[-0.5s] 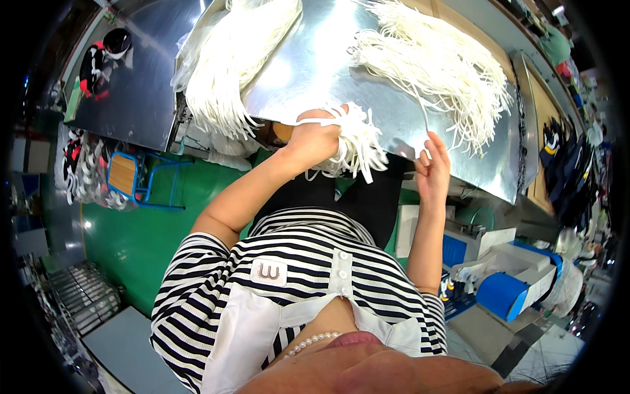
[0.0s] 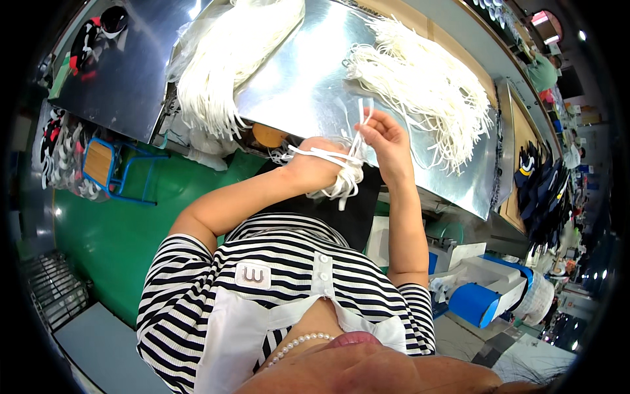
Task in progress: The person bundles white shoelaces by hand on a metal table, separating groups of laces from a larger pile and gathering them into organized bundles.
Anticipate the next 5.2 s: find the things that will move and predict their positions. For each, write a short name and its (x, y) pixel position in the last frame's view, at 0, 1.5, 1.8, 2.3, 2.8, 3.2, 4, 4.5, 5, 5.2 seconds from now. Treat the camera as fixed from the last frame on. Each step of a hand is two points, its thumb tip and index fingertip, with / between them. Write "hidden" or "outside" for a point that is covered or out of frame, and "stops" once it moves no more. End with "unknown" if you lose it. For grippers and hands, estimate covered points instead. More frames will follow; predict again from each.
bundle of white shoelaces: (345, 172) (347, 168) (337, 160) (333, 157) (335, 163) (332, 154) (322, 144) (311, 145) (310, 144) (323, 146)
left hand: (345, 166)/(342, 164) (353, 172)/(357, 157) (346, 141)/(357, 143) (346, 134)/(357, 142) (343, 137)/(359, 146) (334, 121)/(352, 125) (322, 109)/(339, 116) (305, 108)/(326, 114) (310, 104)/(326, 111) (313, 111)/(329, 115)
right hand: (361, 129)/(361, 110) (388, 135)/(391, 123) (385, 145)/(391, 129) (382, 151)/(392, 131) (365, 145)/(364, 129) (385, 160)/(378, 134) (371, 133)/(370, 124) (378, 128)/(369, 130) (358, 148)/(356, 135) (371, 140)/(365, 130)

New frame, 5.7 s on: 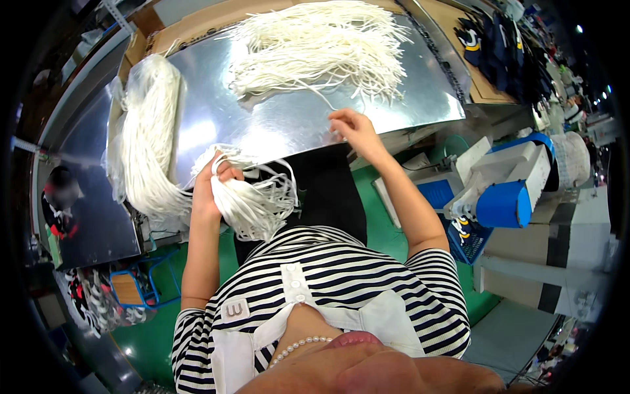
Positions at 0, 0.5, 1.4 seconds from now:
bundle of white shoelaces: (244, 195) (211, 157) (241, 157)
small rubber band: hidden (397, 100) (280, 124)
left hand: (214, 153)/(216, 162) (189, 127)/(195, 136) (247, 128)/(254, 132)
right hand: (334, 123)/(330, 120) (397, 98)/(403, 100) (284, 131)/(290, 130)

